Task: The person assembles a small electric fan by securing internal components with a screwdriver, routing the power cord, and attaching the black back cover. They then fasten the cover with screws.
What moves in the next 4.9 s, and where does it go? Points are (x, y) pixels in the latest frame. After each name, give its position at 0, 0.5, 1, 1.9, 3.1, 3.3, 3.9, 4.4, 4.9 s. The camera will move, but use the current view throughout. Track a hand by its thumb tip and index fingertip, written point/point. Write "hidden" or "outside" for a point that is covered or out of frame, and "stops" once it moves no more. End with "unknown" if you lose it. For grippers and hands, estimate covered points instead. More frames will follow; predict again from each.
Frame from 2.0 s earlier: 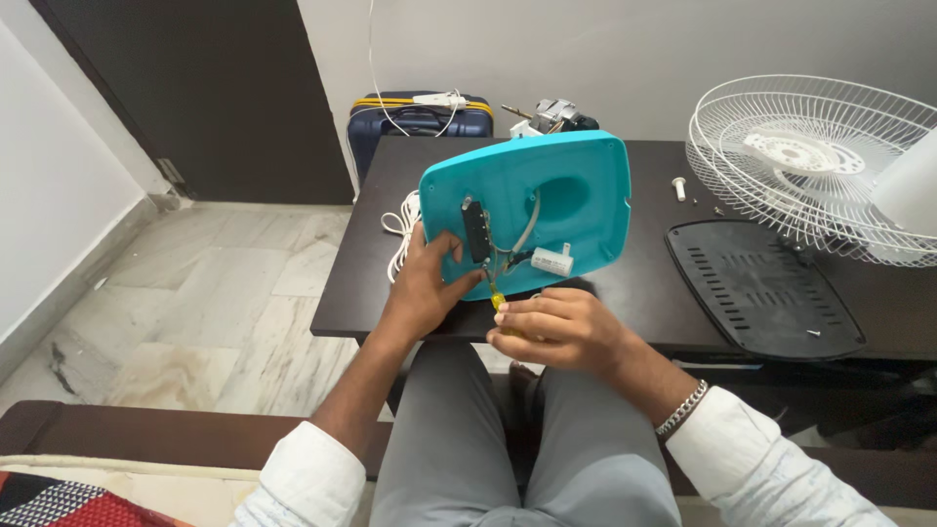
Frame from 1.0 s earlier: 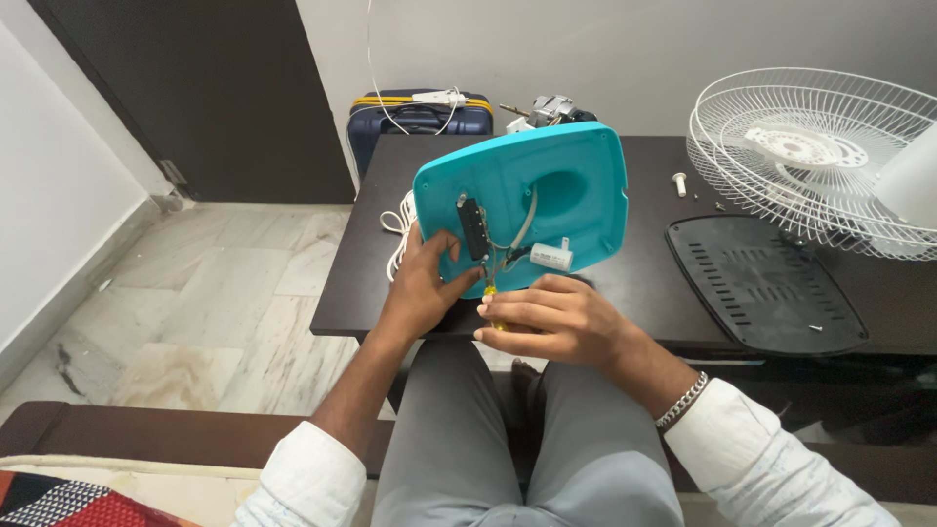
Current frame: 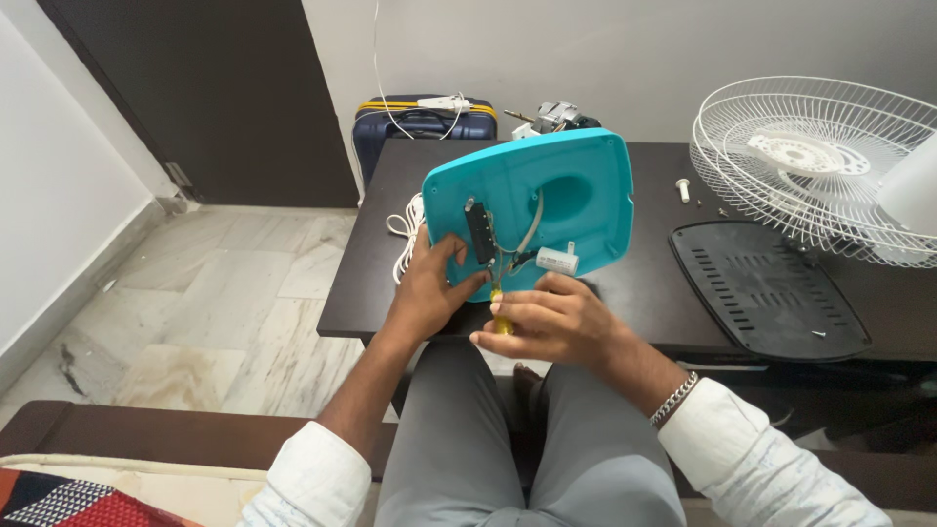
right hand: (496, 325)/(474, 339) (503, 338)/(478, 347) (498, 325)/(483, 314) (492, 324)/(466, 339) (512, 325)/(488, 334) (510, 334)/(484, 340) (492, 326)/(472, 328) (498, 325)/(464, 326) (500, 322)/(493, 325)

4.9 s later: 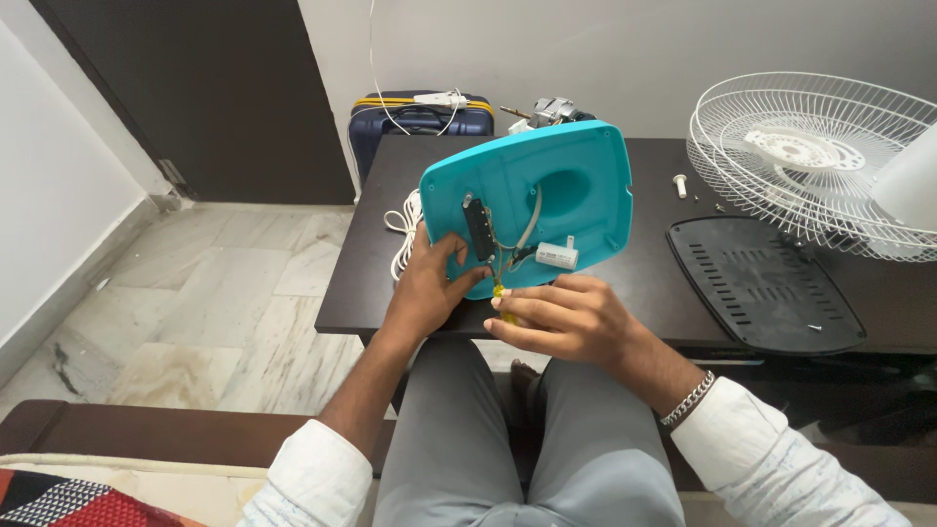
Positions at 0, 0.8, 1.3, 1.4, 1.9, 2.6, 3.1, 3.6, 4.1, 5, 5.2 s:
yellow screwdriver: (499, 294) (496, 290) (495, 294) (494, 296) (508, 293) (528, 302) (526, 307) (524, 313) (523, 313) (503, 316) (499, 316)
left hand: (489, 273)/(459, 262) (487, 273)/(461, 266) (488, 274)/(467, 265) (492, 274)/(467, 262) (495, 280)/(463, 261) (498, 288)/(464, 265) (492, 279)/(463, 268) (489, 277)/(466, 265) (490, 277)/(465, 269) (485, 276)/(490, 264) (488, 277)/(488, 268)
right hand: (502, 322)/(495, 326) (502, 320)/(492, 316) (507, 331)/(485, 327) (506, 334)/(485, 324) (517, 341)/(501, 322) (525, 313)/(525, 300) (517, 319)/(522, 307) (510, 318)/(517, 304) (508, 316)/(517, 303) (503, 311)/(477, 309) (507, 323)/(472, 331)

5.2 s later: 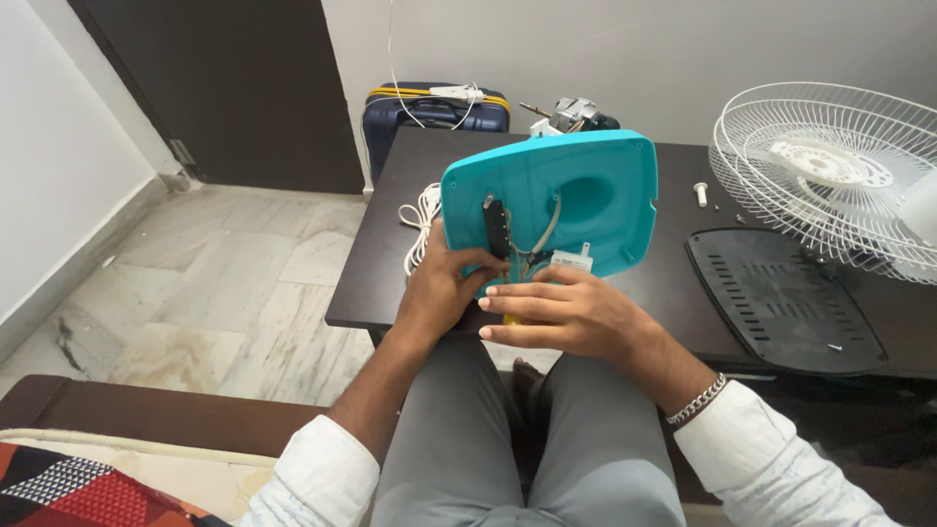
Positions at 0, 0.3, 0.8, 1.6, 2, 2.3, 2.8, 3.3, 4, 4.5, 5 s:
yellow screwdriver: (511, 316) (508, 317) (506, 315) (487, 303) (497, 302) (500, 309) (505, 302) (497, 305) (510, 294) (508, 292) (498, 300)
right hand: (518, 324)/(483, 330) (515, 330)/(485, 332) (510, 325)/(477, 335) (500, 308)/(464, 325) (507, 316)/(475, 323) (513, 319)/(479, 330) (512, 314)/(492, 315) (496, 315)/(475, 319) (507, 322)/(489, 332) (511, 328)/(486, 328) (498, 334)/(475, 346)

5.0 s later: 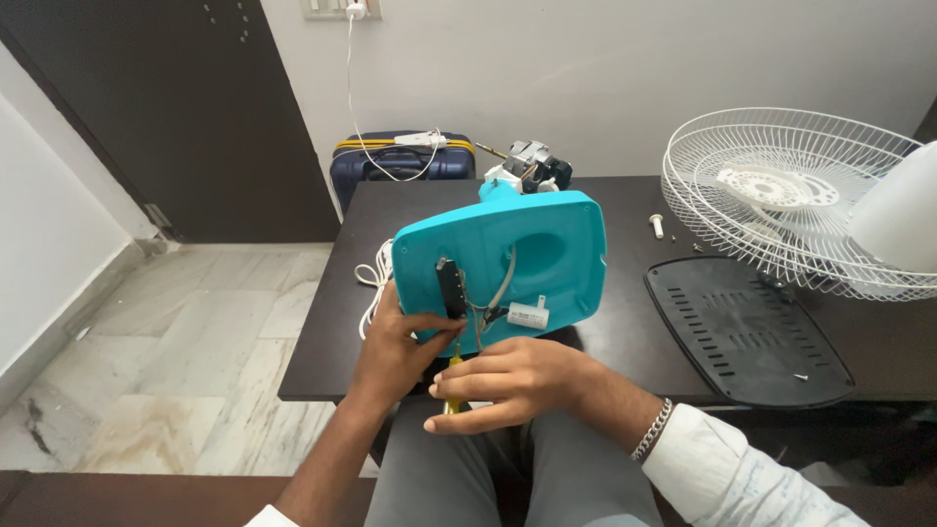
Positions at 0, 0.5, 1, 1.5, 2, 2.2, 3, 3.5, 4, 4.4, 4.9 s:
yellow screwdriver: (455, 367) (477, 369) (478, 370) (469, 368) (481, 367) (476, 368) (474, 361) (472, 364) (471, 354) (464, 367) (472, 365)
right hand: (458, 404)/(432, 423) (483, 384)/(455, 407) (484, 379)/(455, 395) (473, 379)/(445, 391) (485, 383)/(461, 385) (481, 389)/(456, 399) (484, 390)/(464, 394) (484, 392)/(455, 405) (493, 401)/(465, 394) (474, 410)/(458, 413) (479, 397)/(477, 393)

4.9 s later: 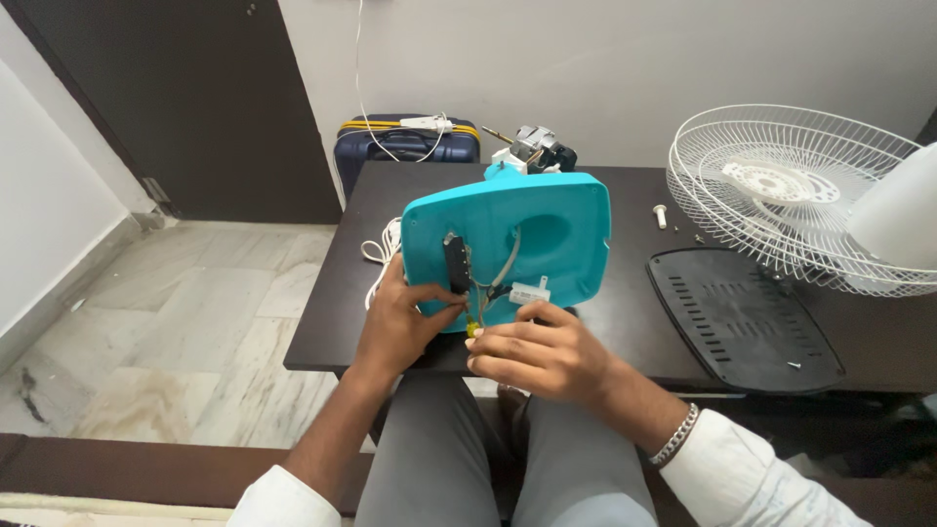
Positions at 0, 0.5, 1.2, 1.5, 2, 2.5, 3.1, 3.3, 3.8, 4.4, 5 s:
yellow screwdriver: (474, 331) (518, 318) (661, 263) (621, 280) (612, 274) stops
white power cord: (382, 259) (382, 259) (382, 259) (382, 259) (382, 259) (382, 259) (382, 259) (382, 259) (382, 259) (513, 334) (528, 324)
left hand: (463, 312)/(459, 295) (461, 311)/(456, 293) (520, 340)/(498, 329) (645, 416)/(664, 383) outside/(784, 445) (749, 501)/(733, 462) (598, 328)/(594, 318) (576, 305)/(570, 294) (536, 297)/(529, 285) (471, 337)/(485, 312) (508, 337)/(507, 329)
right hand: (479, 364)/(477, 360) (523, 359)/(537, 355) (654, 294)/(660, 288) (622, 293)/(622, 282) (613, 284)/(641, 280) (638, 271)/(659, 270) (810, 359)/(825, 336) (785, 361)/(795, 346) (785, 364)/(794, 359) (790, 372)/(806, 368) (675, 320)/(660, 301)

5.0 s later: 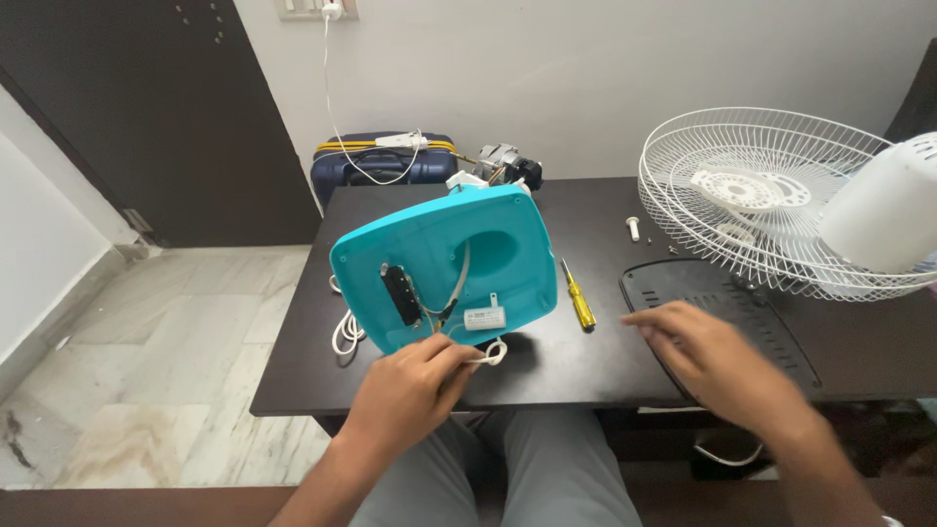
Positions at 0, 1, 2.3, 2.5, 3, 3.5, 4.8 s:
white power cord: (495, 353) (533, 321) (483, 257) (473, 259) (470, 261) (457, 254) (453, 252)
white cylindrical capacitor: (485, 318) (485, 318) (477, 330) (476, 329) (493, 310) (500, 291) (433, 269)
left hand: (471, 370)/(471, 361) (489, 353)/(489, 339) (457, 304)/(464, 286) (451, 301)/(455, 277) (446, 277)/(447, 265) (444, 276)/(445, 268) (442, 288)/(433, 252)
right hand: (646, 341)/(631, 321) (579, 292)/(592, 282) (490, 343)/(501, 314) (484, 346)/(497, 320) (499, 325)/(511, 298) (506, 304)/(519, 281) (478, 279)/(490, 265)

